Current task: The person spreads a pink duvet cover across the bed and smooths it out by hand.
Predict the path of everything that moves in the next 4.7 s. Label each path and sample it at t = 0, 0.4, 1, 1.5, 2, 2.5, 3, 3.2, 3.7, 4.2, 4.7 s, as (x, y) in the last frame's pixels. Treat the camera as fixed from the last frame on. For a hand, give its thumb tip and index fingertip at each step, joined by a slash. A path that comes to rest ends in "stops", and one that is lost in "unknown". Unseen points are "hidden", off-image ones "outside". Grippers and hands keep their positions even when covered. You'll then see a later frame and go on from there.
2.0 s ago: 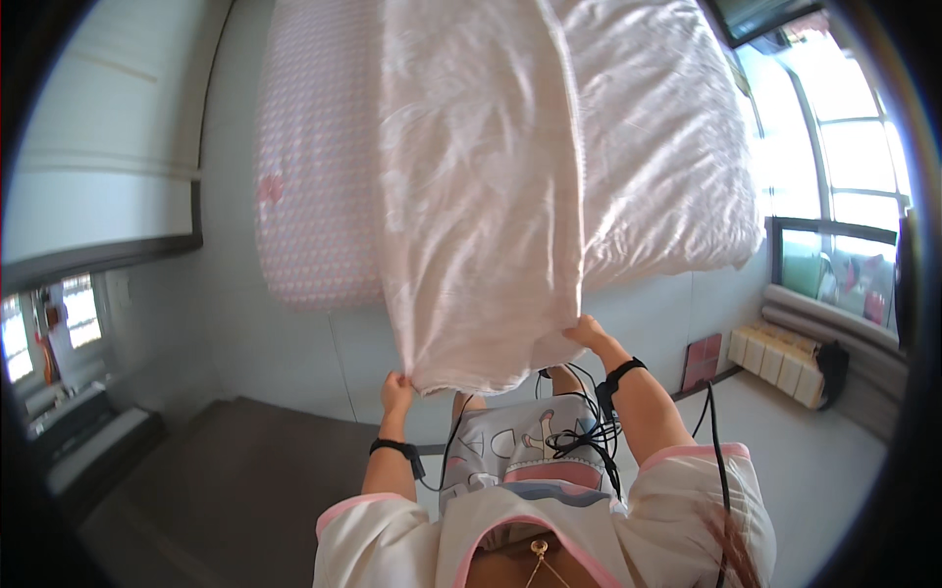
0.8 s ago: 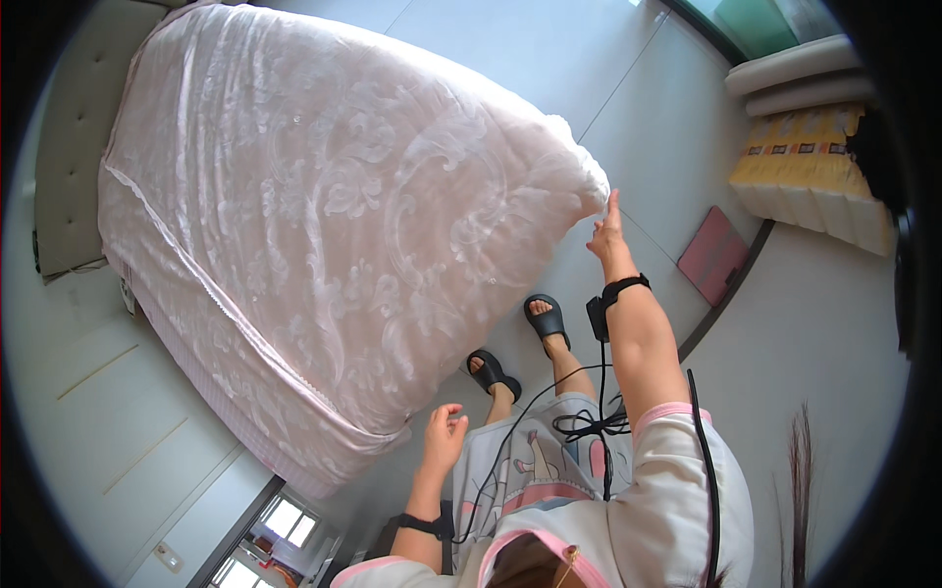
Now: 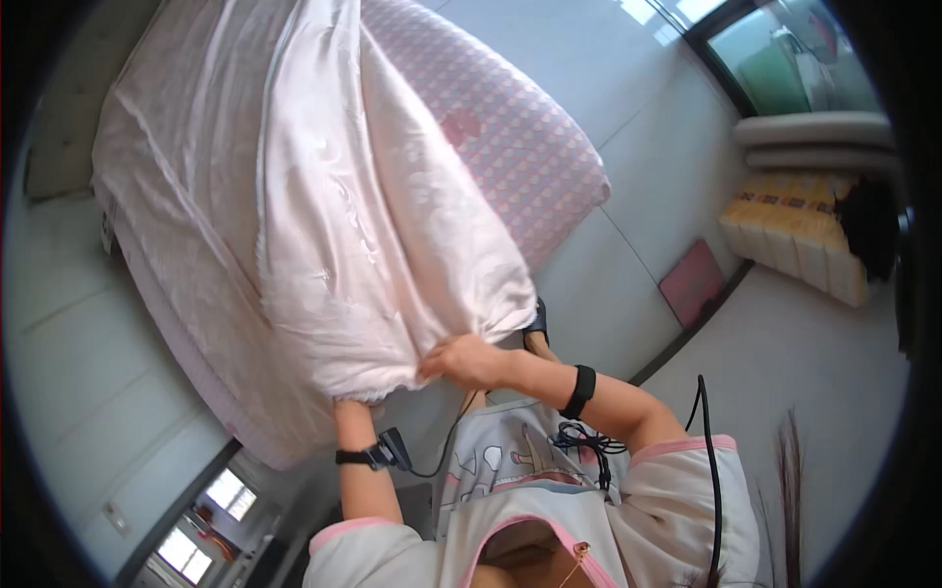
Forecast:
pink satin duvet cover: (316, 206) (337, 221) (377, 240) (386, 226) (383, 225) (391, 228) (391, 227) (395, 228) (388, 231) (371, 227) (229, 176)
left hand: (323, 343)/(352, 314) (358, 297)/(375, 289) (408, 384)/(409, 387) (431, 408)/(426, 412) (442, 415)/(434, 406) (360, 380)/(354, 382) (374, 367)/(350, 368) (376, 366)/(350, 364) (376, 365)/(349, 366) (396, 350)/(398, 355) (350, 401)/(343, 395)
right hand: (446, 370)/(428, 372) (484, 341)/(465, 341) (503, 352)/(497, 347) (372, 310)/(363, 283) (360, 326)/(349, 313) (375, 346)/(364, 334) (292, 278)/(293, 263) (274, 242)/(283, 230) (283, 241)/(287, 241) (334, 304)/(341, 306) (295, 326)/(304, 334)

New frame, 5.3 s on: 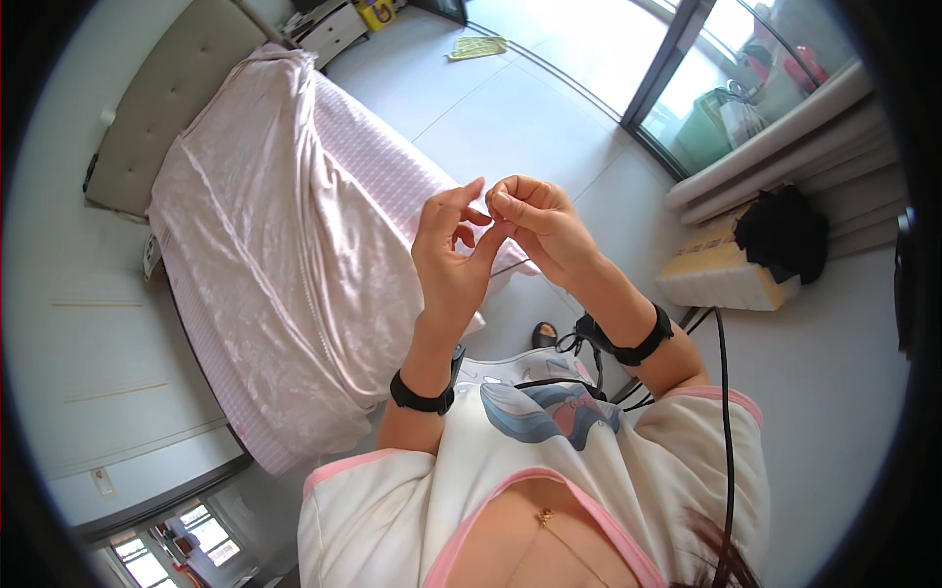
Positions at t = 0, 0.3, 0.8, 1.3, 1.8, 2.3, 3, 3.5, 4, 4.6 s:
pink satin duvet cover: (280, 250) (280, 250) (280, 250) (280, 250) (280, 250) (280, 250) (304, 201) (284, 157) (260, 210) (281, 213)
left hand: (502, 226)/(479, 189) (605, 142)/(602, 142) (584, 12)/(587, 17) outside outside (310, 45)/(315, 44) (316, 131)/(323, 124) (322, 117)/(323, 113) (205, 198)/(210, 194) (278, 143)/(285, 138)
right hand: (503, 195)/(501, 201) (628, 125)/(624, 131) (620, 8)/(622, 13) outside outside outside (305, 66)/(313, 60) (274, 1)/(273, 4) (176, 85)/(176, 90) (223, 95)/(229, 92)

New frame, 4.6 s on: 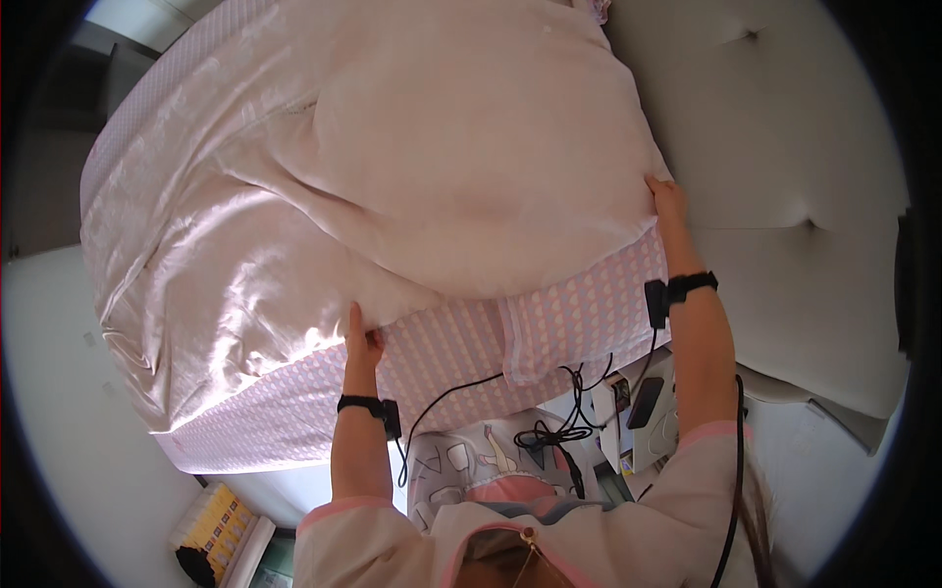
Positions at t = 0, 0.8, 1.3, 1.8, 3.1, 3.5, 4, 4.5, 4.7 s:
pink satin duvet cover: (383, 169) (381, 186) (387, 196) (371, 227) (265, 236) (218, 281) (191, 311) (204, 313) (172, 341)
left hand: (358, 309)/(370, 320) (375, 366)/(377, 380) (345, 361)/(352, 368) (308, 370)/(324, 380) (322, 509)/(331, 511) (288, 509)/(293, 511) (220, 502)/(225, 504) (170, 444)/(179, 447) (150, 424)/(160, 430)
right hand: (662, 175)/(665, 189) (662, 203)/(671, 196) (594, 65)/(614, 58) (570, 224)/(570, 186) (348, 374)/(327, 349) (264, 383)/(246, 374) (172, 359)/(171, 345) (173, 322)/(172, 308) (153, 320)/(151, 310)

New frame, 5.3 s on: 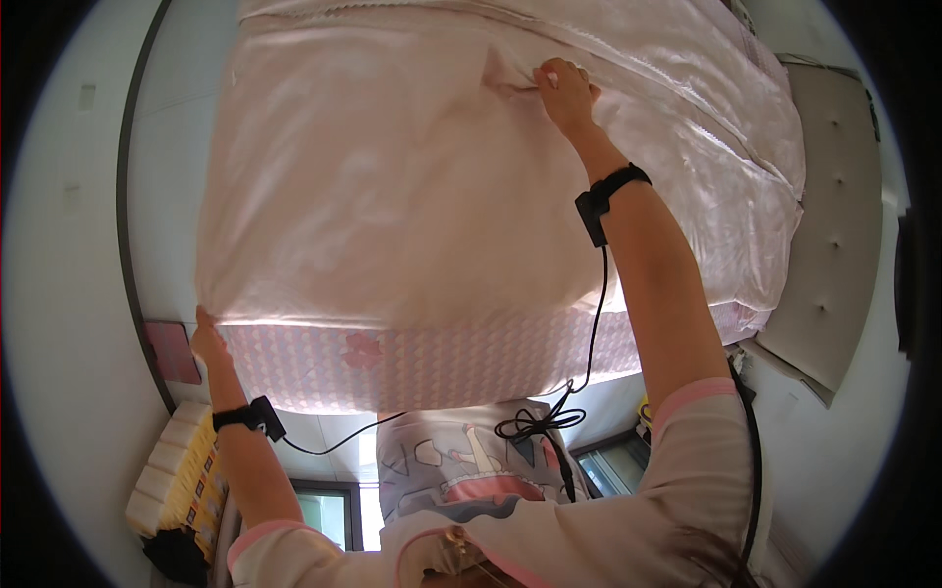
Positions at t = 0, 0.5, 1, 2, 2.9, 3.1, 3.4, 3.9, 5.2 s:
pink satin duvet cover: (486, 154) (519, 151) (519, 148) (466, 157) (482, 129) (449, 121) (378, 119) (328, 100) (403, 51)
left hand: (205, 303)/(215, 320) (368, 212)/(358, 245) (367, 222)/(366, 246) (432, 175)/(441, 172) (277, 345)/(280, 348) (250, 380)/(259, 383) (210, 381)/(212, 389) (103, 411)/(104, 411) (90, 103)/(90, 105)
right hand: (542, 78)/(547, 71) (606, 80)/(608, 78) (628, 74)/(626, 76) (445, 148)/(439, 157) (401, 97)/(420, 51) (297, 314)/(284, 263) (261, 265)/(266, 249) (229, 228)/(230, 189) (295, 85)/(300, 86)

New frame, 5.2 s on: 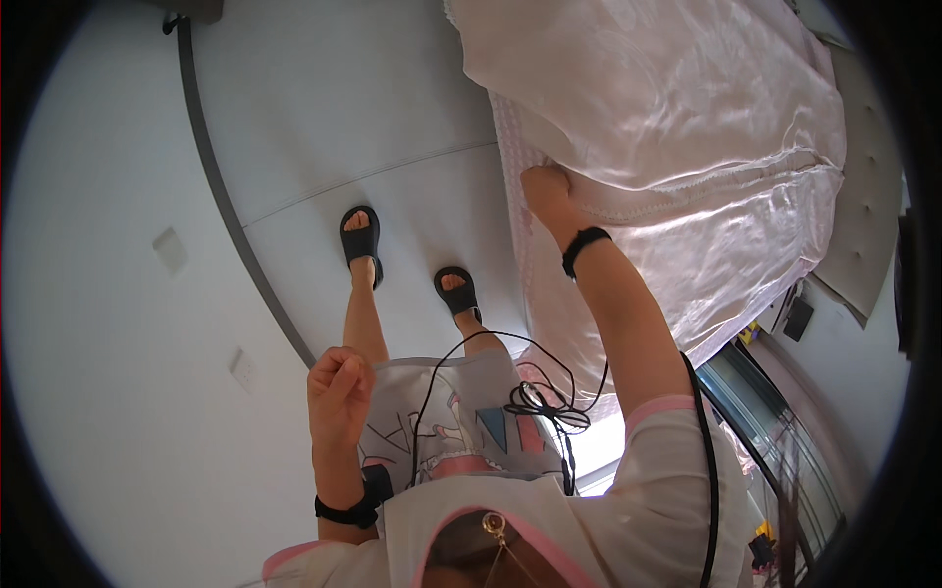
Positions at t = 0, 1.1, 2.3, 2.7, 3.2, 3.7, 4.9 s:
pink satin duvet cover: (670, 184) (675, 151) (750, 194) stops
left hand: (351, 361)/(357, 364) (269, 289)/(272, 292) unknown
right hand: (537, 188)/(539, 186) (531, 198)/(534, 208) unknown

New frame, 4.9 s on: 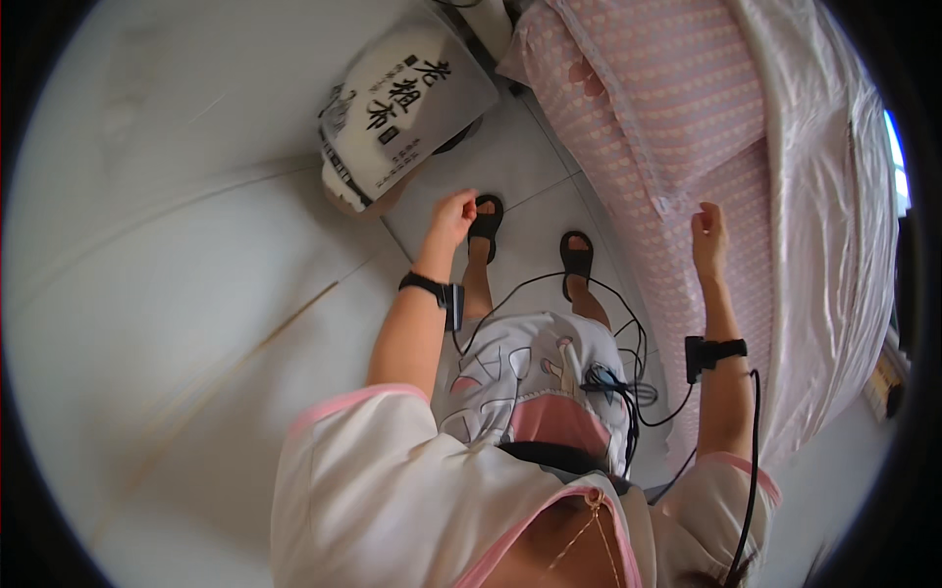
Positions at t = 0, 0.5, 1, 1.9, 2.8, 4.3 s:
pink satin duvet cover: (832, 213) (832, 213) (832, 213) (832, 213) (813, 218) (787, 305)
left hand: (472, 190)/(470, 193) (455, 133)/(444, 131) (487, 168)/(473, 176) (723, 39)/(709, 44) unknown
right hand: (698, 215)/(703, 206) (690, 223)/(703, 215) (676, 223)/(692, 213) (745, 351)/(734, 346) (792, 379)/(791, 380) (736, 469)/(734, 462)

